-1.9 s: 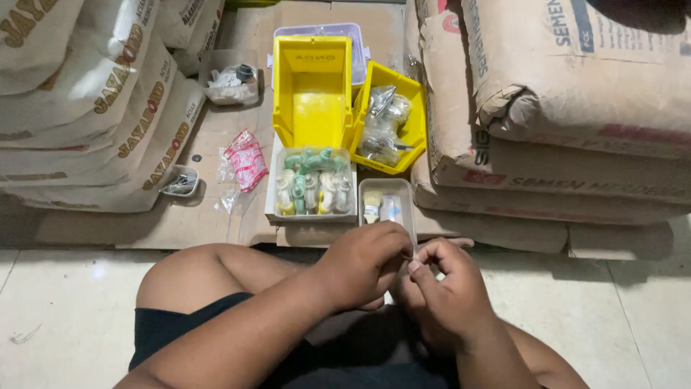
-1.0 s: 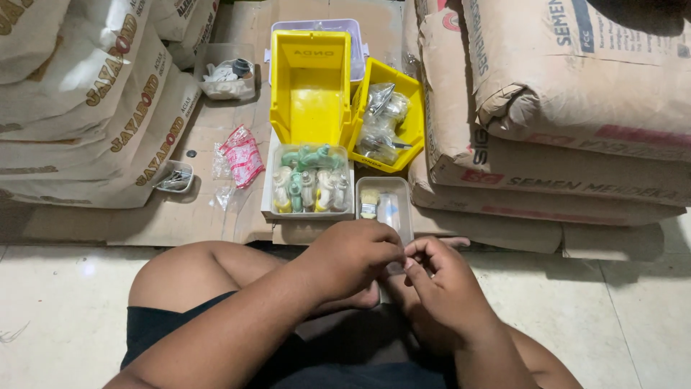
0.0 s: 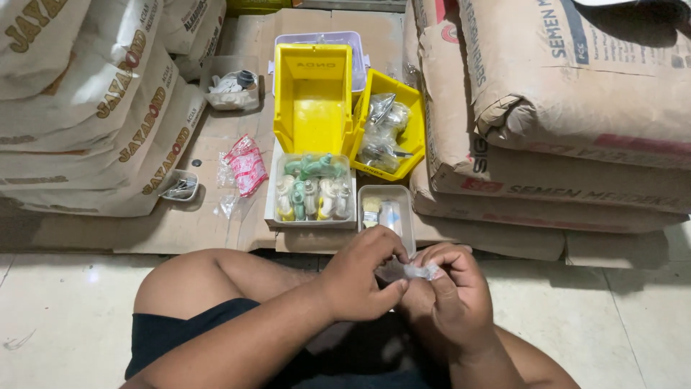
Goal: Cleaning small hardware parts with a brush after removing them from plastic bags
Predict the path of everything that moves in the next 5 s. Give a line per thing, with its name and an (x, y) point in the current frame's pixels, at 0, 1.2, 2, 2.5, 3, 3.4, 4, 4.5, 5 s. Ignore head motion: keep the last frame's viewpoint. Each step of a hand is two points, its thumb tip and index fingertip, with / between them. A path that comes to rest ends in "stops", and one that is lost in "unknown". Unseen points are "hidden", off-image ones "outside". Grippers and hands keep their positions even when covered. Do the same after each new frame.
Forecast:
clear plastic bag: (412, 271) (392, 247) (404, 250) (403, 250) (409, 253) (408, 248) (447, 233) (426, 234) (419, 231)
small clear tap with red dot: hidden hidden (398, 282) (399, 284) (393, 277) (395, 261) (387, 255) (363, 237) (363, 218)
left hand: (400, 282)/(405, 262) (388, 241)/(385, 241) (397, 242)/(395, 237) (400, 234)/(386, 237) (401, 237)/(390, 237) (387, 224)/(393, 219) (399, 279)/(396, 248) (373, 261)/(377, 215) (363, 242)/(357, 191)
right hand: (435, 269)/(428, 272) (400, 260)/(404, 262) (412, 255)/(417, 255) (432, 252)/(436, 251) (429, 251)/(433, 248) (444, 242)/(430, 246) (496, 231)/(483, 228) (486, 240)/(505, 223) (513, 245)/(494, 247)

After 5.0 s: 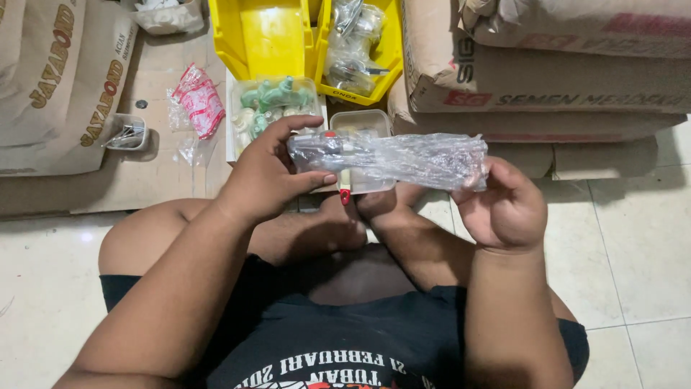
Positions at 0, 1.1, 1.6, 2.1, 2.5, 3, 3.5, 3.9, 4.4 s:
clear plastic bag: (391, 159) (369, 149) (375, 141) (379, 132) (365, 139) (373, 153) (369, 156) (315, 125) (278, 100)
small clear tap with red dot: (327, 149) (356, 146) (365, 147) (368, 132) (362, 137) (379, 155) (391, 162) (429, 133) (418, 139)
left hand: (329, 177)/(318, 118) (348, 114)/(340, 87) (347, 91)/(360, 70) (361, 141)/(332, 65) (325, 122)/(316, 81) (339, 142)/(322, 128) (332, 146)/(314, 146) (260, 114)/(244, 112) (246, 114)/(235, 112)
right hand: (496, 166)/(475, 170) (401, 197)/(394, 149) (412, 190)/(384, 157) (444, 188)/(385, 154) (387, 176)/(394, 164) (368, 182)/(378, 163) (390, 175)/(394, 166) (449, 147)/(435, 146) (438, 152)/(423, 153)

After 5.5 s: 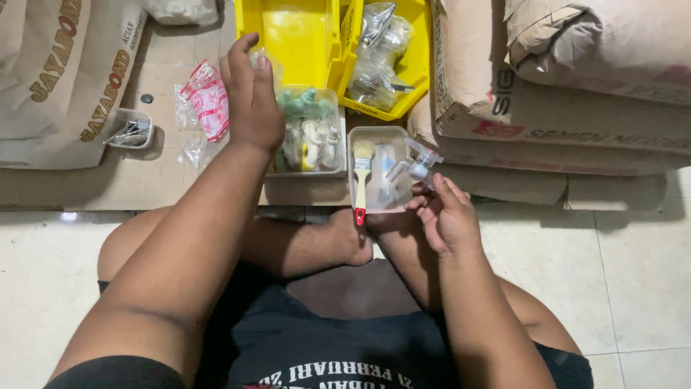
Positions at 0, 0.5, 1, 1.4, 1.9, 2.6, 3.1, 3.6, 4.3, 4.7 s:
clear plastic bag: (272, 71) (275, 57) (278, 44) stops
small clear tap with red dot: (417, 166) (414, 167) (373, 185) (319, 179) (327, 180) (334, 184) (340, 211) (348, 178) (352, 143) (356, 143)
paintbrush with red-tipped cream handle: (362, 176) (362, 176) (362, 176) (355, 177) (369, 164) (371, 198) (390, 232) (368, 237) (398, 179) (389, 185)
left hand: (258, 62)/(255, 37) (305, 64)/(293, 13) (363, 187)/(363, 166) (314, 180)/(306, 169) (326, 186)/(317, 165) (344, 175)/(331, 150) (346, 189)/(354, 169) (346, 167)/(353, 158) (341, 144)/(348, 127) (352, 152)/(356, 130)
right hand: (435, 178)/(428, 181) (433, 178)/(427, 180) (399, 194)/(390, 186) (347, 246)/(348, 206) (386, 193)/(383, 179) (420, 239)/(419, 233) (403, 264)/(390, 229) (380, 267)/(368, 239) (404, 209)/(403, 184) (400, 216)/(393, 189)

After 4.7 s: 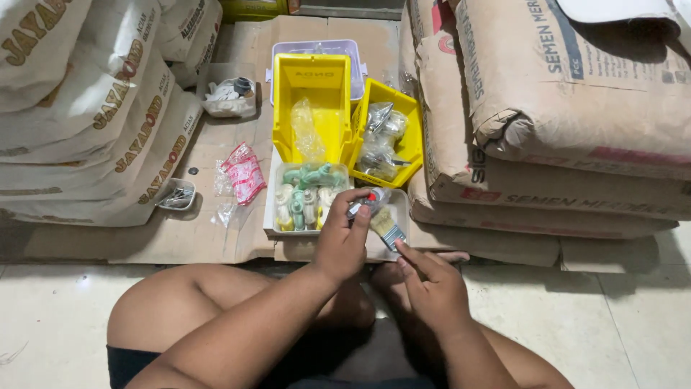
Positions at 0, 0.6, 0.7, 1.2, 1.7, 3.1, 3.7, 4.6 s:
small clear tap with red dot: (366, 202) (361, 214) (358, 216) (355, 217) (357, 226) (358, 224) (357, 223) (356, 229)
paintbrush with red-tipped cream handle: (394, 238) (389, 242) (381, 247) (377, 249) (385, 248) (377, 251) stops
left hand: (363, 209)/(366, 193) (367, 222)/(366, 203) (367, 222)/(366, 203) (358, 226)/(364, 207) (362, 234)/(368, 213) (363, 235)/(362, 207) (365, 237)/(367, 215) (361, 237)/(361, 214)
right hand: (404, 265)/(398, 242) (398, 268)/(393, 245) (392, 273)/(387, 251) (393, 274)/(385, 253) (391, 270)/(385, 247) (384, 271)/(378, 249) (386, 269)/(382, 249) (379, 272)/(374, 252)

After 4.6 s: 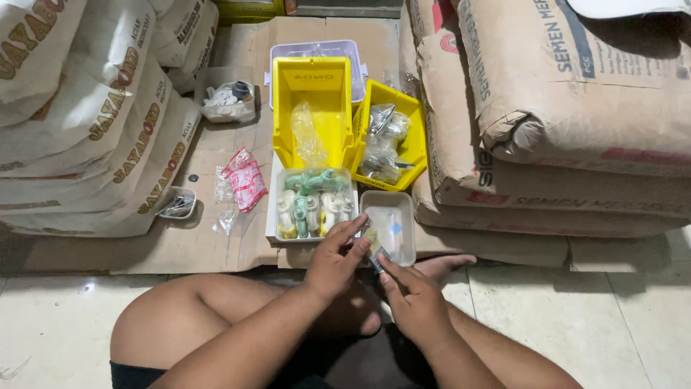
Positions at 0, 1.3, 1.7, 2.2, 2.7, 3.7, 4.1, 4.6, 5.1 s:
paintbrush with red-tipped cream handle: (379, 257) (375, 260) (382, 258) (389, 254) (397, 251) (365, 266) (368, 275) (363, 275) (362, 275)
left hand: (365, 242)/(365, 218) (357, 235)/(356, 215) (364, 239)/(365, 221) (357, 233)/(355, 210) (364, 243)/(367, 224) (356, 241)/(349, 223) (354, 241)/(347, 221) (349, 243)/(343, 223) (348, 240)/(341, 220)
right hand: (384, 278)/(378, 257) (383, 278)/(377, 256) (386, 275)/(382, 252) (397, 272)/(391, 251) (404, 268)/(398, 247) (377, 285)/(375, 257) (508, 356)/(481, 377) (475, 362)/(456, 343) (441, 356)/(433, 309)

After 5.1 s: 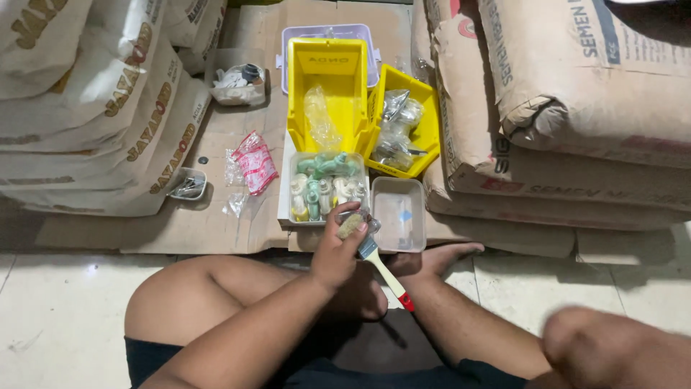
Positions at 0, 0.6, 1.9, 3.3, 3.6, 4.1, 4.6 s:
small clear tap with red dot: (363, 220) (385, 213) (363, 221) (364, 227) (362, 223) (363, 222) (368, 223)
paintbrush with red-tipped cream handle: (376, 259) (401, 244) (400, 250) (402, 246) (394, 253) (405, 240) (390, 257)
left hand: (362, 225)/(356, 205) (385, 207)/(378, 194) (375, 229)/(365, 204) (363, 225)/(369, 214) stops
right hand: (468, 331)/(459, 287) (415, 281)/(408, 261) (415, 270)/(408, 251) (414, 265)/(411, 247) (407, 270)/(402, 253) (417, 259)/(413, 242) (403, 272)/(396, 258)

